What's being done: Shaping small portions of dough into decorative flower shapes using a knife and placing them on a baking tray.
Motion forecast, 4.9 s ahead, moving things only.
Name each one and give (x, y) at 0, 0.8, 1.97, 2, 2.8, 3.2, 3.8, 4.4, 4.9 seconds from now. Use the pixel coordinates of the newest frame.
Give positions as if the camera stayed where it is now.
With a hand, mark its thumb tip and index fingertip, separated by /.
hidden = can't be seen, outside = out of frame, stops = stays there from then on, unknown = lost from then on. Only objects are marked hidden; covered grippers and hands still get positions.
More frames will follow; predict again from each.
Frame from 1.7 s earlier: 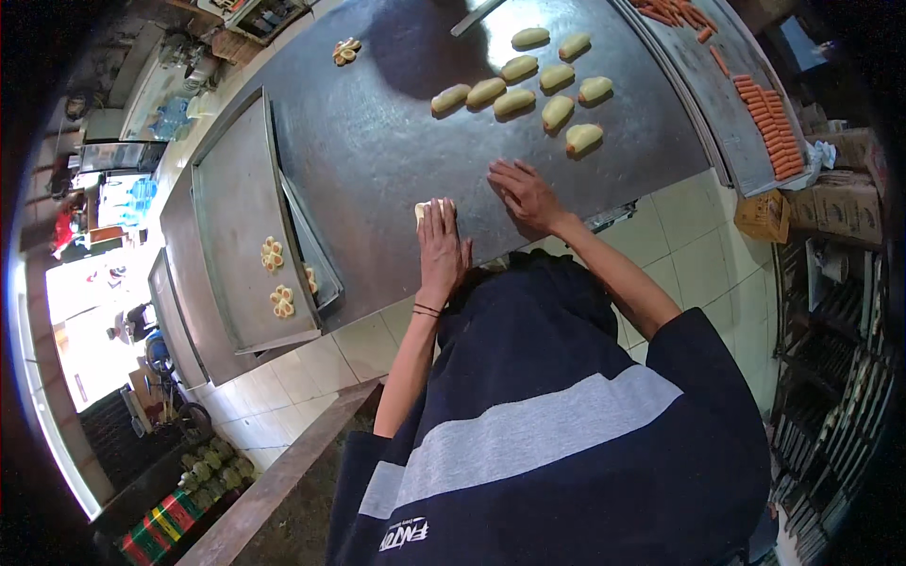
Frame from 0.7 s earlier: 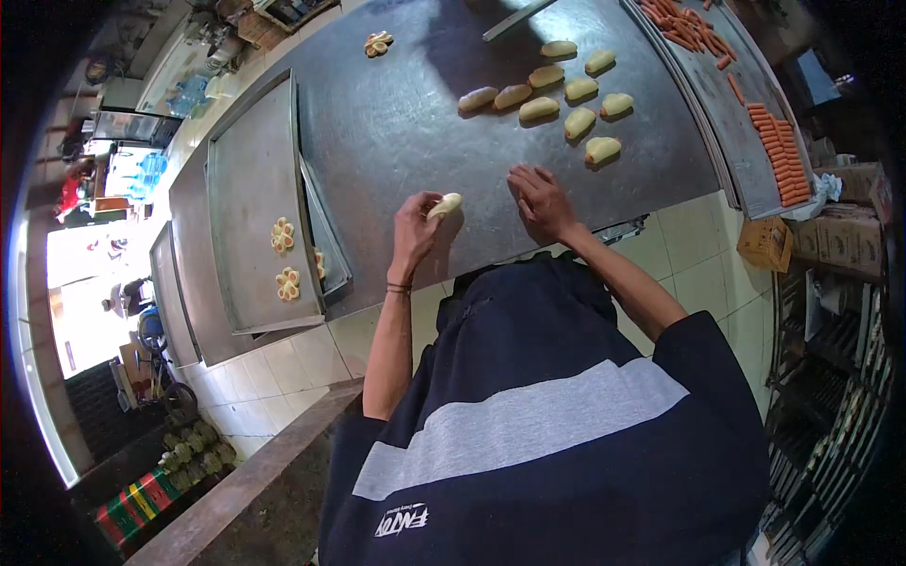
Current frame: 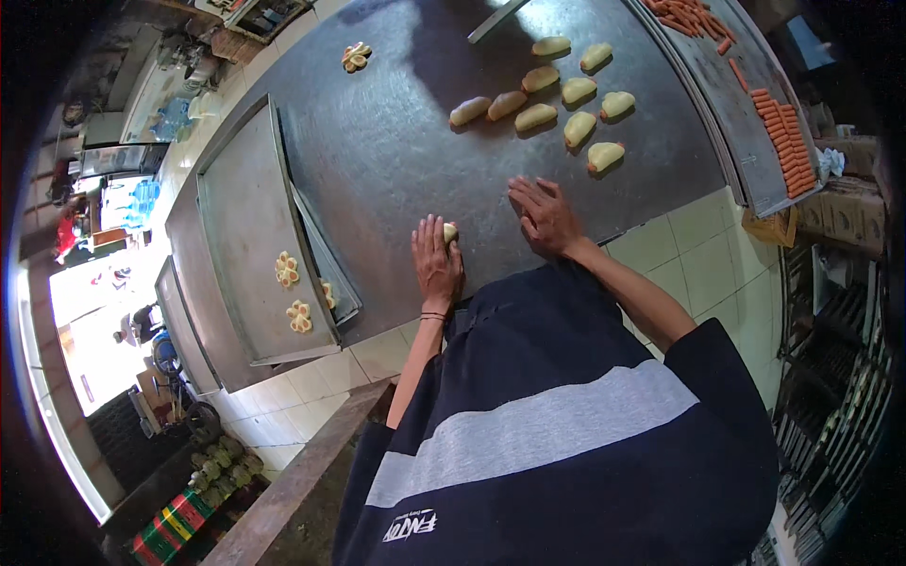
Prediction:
sausage-filled dough piece: (446, 233) (435, 236) (405, 240) stops
left hand: (451, 244)/(439, 217) (438, 248)/(422, 229) (393, 247)/(388, 228) (392, 246)/(385, 225) (395, 241)/(381, 208) (395, 244)/(380, 209) stops
right hand: (524, 215)/(510, 192) (514, 218)/(501, 194) (500, 208)/(491, 189) stops

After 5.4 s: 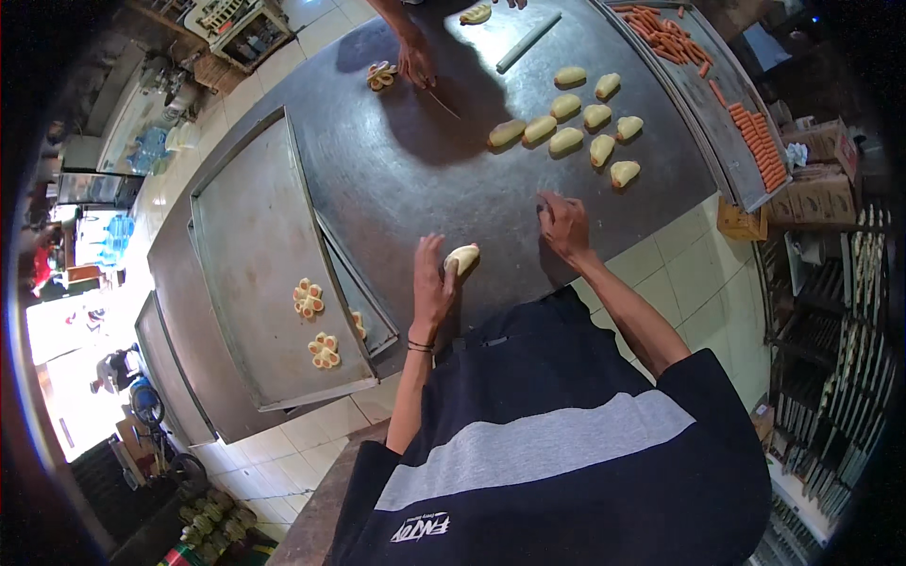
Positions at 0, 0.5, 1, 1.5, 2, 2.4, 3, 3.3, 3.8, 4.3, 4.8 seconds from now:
left hand: (456, 263)/(442, 236) (455, 264)/(447, 235) (456, 265)/(449, 236) (469, 275)/(465, 248) (428, 241)/(402, 221) (407, 202)/(384, 187) (401, 202)/(381, 184) (404, 203)/(383, 185) (401, 213)/(380, 194) (412, 217)/(391, 198) (411, 218)/(390, 200)
right hand: (548, 211)/(542, 194) (440, 119)/(435, 113) (544, 208)/(529, 190) (579, 229)/(567, 207) (571, 176)/(564, 164) (527, 47)/(517, 35) (471, 27)/(466, 21) (423, 46)/(418, 39) (516, 146)/(503, 137) (592, 209)/(573, 193) (592, 208)/(577, 196)

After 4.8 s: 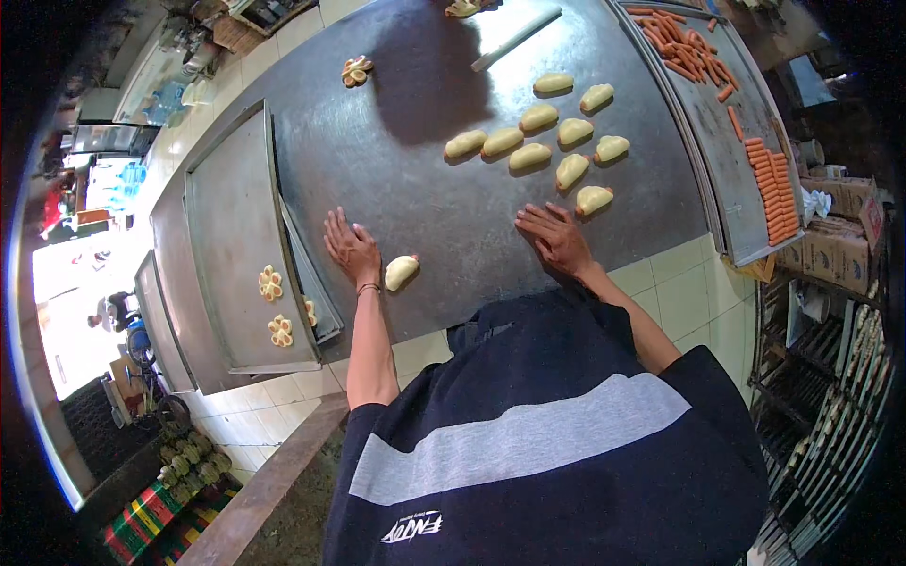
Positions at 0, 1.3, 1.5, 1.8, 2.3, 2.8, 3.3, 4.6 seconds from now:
right hand: (534, 235)/(518, 222) (534, 235)/(516, 221) (533, 235)/(516, 221) (535, 236)/(517, 222) (526, 230)/(520, 199) (507, 224)/(491, 201) (509, 217)/(492, 193) (513, 218)/(497, 194)

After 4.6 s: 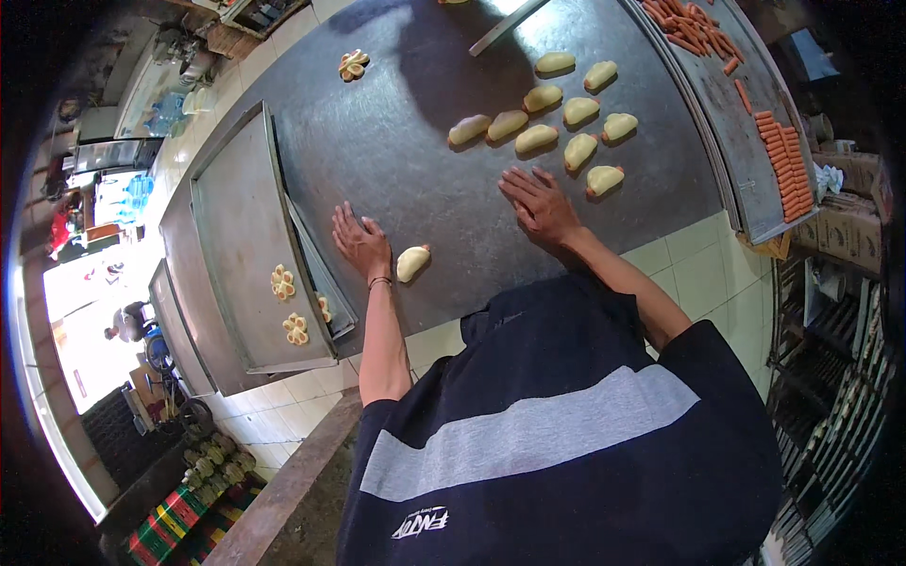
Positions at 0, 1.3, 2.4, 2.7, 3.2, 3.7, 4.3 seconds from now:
sausage-filled dough piece: (412, 262) (412, 262) (412, 262) (421, 249) (404, 199) (402, 211) (399, 206)
white-handled knife: hidden (382, 91) (479, 252) (505, 249) (494, 253) (427, 224) (402, 218)
right hand: (520, 205)/(501, 182) (420, 64)/(419, 56) (487, 255)/(473, 251) (509, 259)/(515, 269) (495, 261)/(498, 248) (439, 244)/(427, 212) (420, 243)/(402, 212)

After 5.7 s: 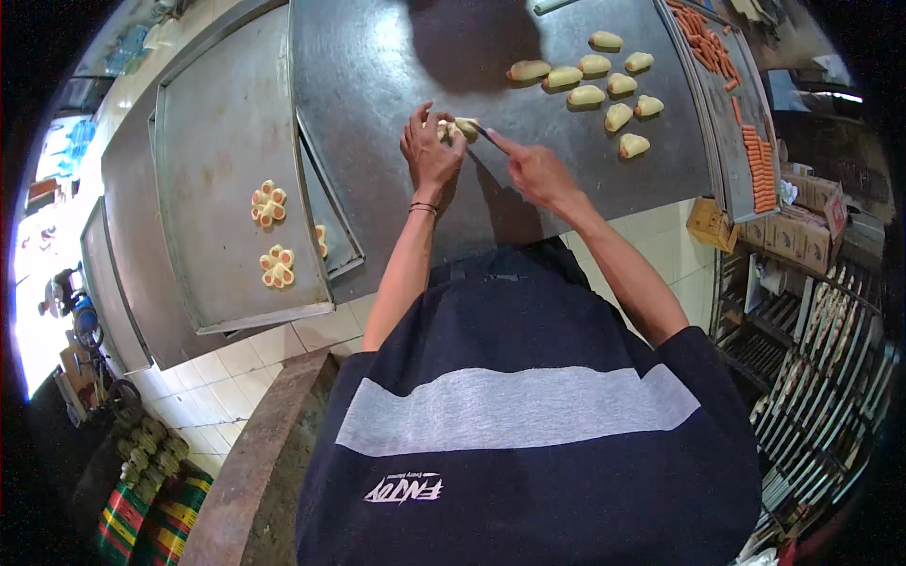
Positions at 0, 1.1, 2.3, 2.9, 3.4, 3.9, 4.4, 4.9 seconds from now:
sausage-filled dough piece: (457, 130) (461, 125) (456, 141) (454, 135) (454, 135) (430, 130) (432, 138) (437, 137)
white-handled knife: (487, 134) (503, 162) (461, 168) (515, 173) (559, 149) stops
left hand: (459, 133)/(450, 119) (446, 141)/(443, 124) (437, 164)/(431, 155) (415, 156)/(401, 150) (408, 161)/(383, 143) (389, 159)/(367, 141) (391, 166)/(368, 147) (382, 160)/(368, 145)
right hand: (515, 166)/(489, 133) (524, 188)/(510, 150) (476, 192)/(458, 154) (532, 199)/(514, 169) (530, 134)/(526, 118) (448, 88)/(443, 85) (450, 93)/(447, 85) (464, 112)/(472, 104)

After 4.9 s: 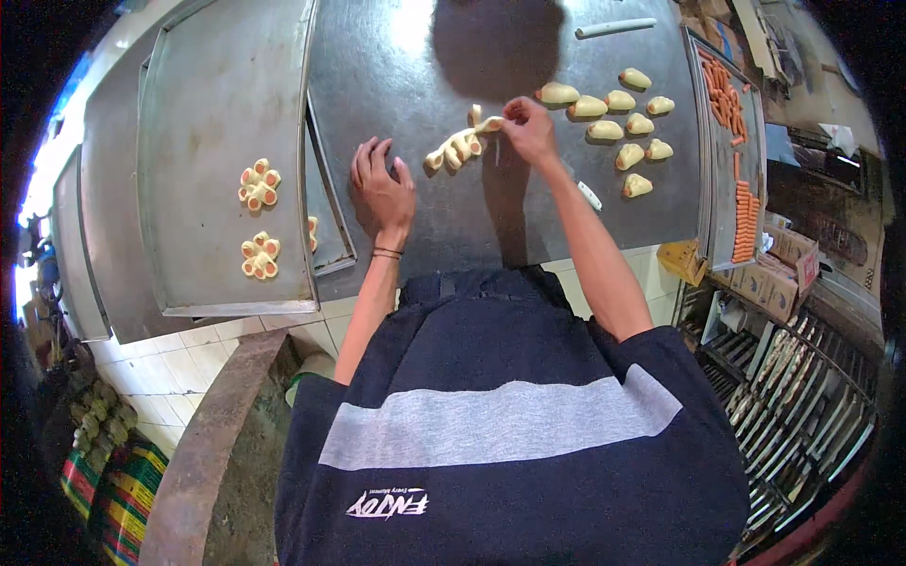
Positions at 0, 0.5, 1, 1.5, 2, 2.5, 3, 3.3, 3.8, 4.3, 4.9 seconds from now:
sausage-filled dough piece: (464, 141) (471, 135) (463, 139) (463, 147) (457, 145) (462, 139) (481, 135) (483, 138) (478, 144) (489, 131) (492, 118)
left hand: (402, 156)/(391, 136) (476, 105)/(468, 99) (462, 106)/(459, 96) (404, 179)/(398, 156) (401, 178)/(395, 154) (407, 172)/(399, 148) (416, 171)/(408, 146) (420, 172)/(413, 146) (415, 172)/(408, 150) (464, 135)/(457, 131) (482, 120)/(469, 120)
right hand: (495, 120)/(504, 114) (499, 116)/(502, 111) (495, 121)/(490, 110) (486, 143)/(488, 138) (448, 110)/(445, 103) (470, 157)/(474, 151) (514, 128)/(517, 131) (519, 128)/(522, 128) (470, 174)/(475, 167) (497, 148)/(498, 144) (485, 130)/(509, 136)

